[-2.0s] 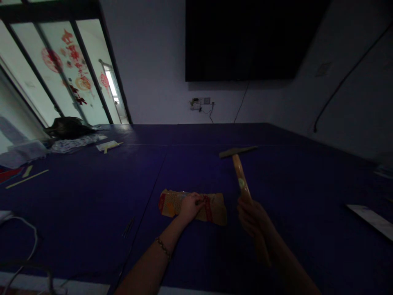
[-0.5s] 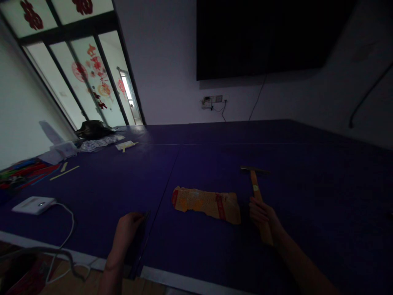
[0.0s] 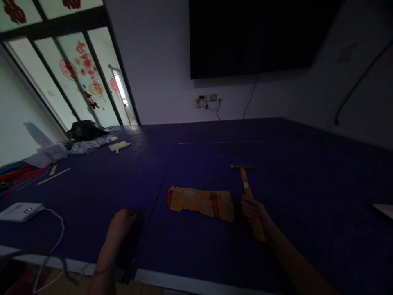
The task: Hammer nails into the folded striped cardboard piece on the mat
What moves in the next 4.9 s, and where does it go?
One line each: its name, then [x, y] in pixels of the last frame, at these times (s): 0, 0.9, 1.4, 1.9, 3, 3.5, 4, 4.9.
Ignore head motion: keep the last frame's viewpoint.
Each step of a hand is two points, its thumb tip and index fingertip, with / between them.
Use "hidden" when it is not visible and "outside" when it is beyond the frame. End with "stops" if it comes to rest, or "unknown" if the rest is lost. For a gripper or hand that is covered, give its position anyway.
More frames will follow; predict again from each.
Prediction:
wooden-handled hammer: [249, 193] [248, 193] [247, 194] [246, 194] [222, 213] [230, 206] [250, 190] [251, 193]
left hand: [134, 216]/[134, 220] [205, 196]/[206, 198] [207, 197]/[208, 199] [208, 198]/[208, 200] [208, 199]/[209, 199] [208, 200]/[209, 200] [206, 201]/[207, 196] [140, 223]/[141, 228]
right hand: [243, 199]/[251, 206] [242, 198]/[252, 207] [242, 199]/[251, 208] [240, 198]/[249, 207] [225, 239]/[229, 247] [229, 225]/[233, 234] [246, 194]/[251, 201] [246, 196]/[253, 204]

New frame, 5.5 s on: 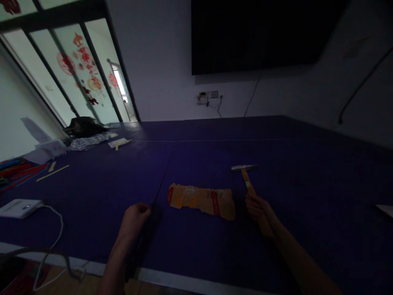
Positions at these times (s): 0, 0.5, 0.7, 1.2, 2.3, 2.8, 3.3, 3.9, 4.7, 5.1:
wooden-handled hammer: [251, 192] [250, 191] [250, 191] [250, 192] [220, 209] [221, 212] [221, 213] [248, 184] [252, 191] [252, 193]
small dark nail: hidden [200, 187] [201, 189] [205, 193] stops
left hand: [150, 210]/[151, 213] [199, 190]/[199, 190] [200, 193]/[202, 191] [203, 195]/[205, 197] [204, 197]/[205, 197] [204, 197]/[206, 198] [204, 198]/[206, 198] [204, 198]/[206, 197] [138, 216]/[139, 219] [139, 212]/[139, 215]
right hand: [245, 194]/[253, 202] [247, 195]/[251, 203] [247, 196]/[250, 202] [246, 196]/[250, 202] [221, 229]/[230, 238] [222, 231]/[228, 241] [220, 233]/[228, 242] [244, 194]/[249, 203] [247, 197]/[253, 204] [247, 197]/[254, 204]

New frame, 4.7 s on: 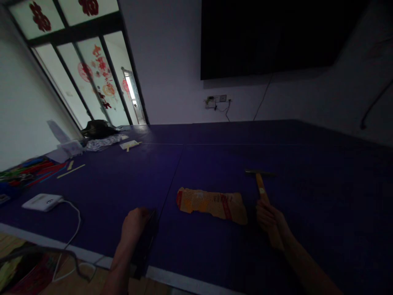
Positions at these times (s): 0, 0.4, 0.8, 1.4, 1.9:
small dark nail: hidden hidden [200, 193] [209, 196] [208, 198]
left hand: [148, 216]/[149, 219] [149, 213]/[149, 215] [199, 195]/[200, 195] [207, 198]/[208, 199] [207, 200]/[209, 200]

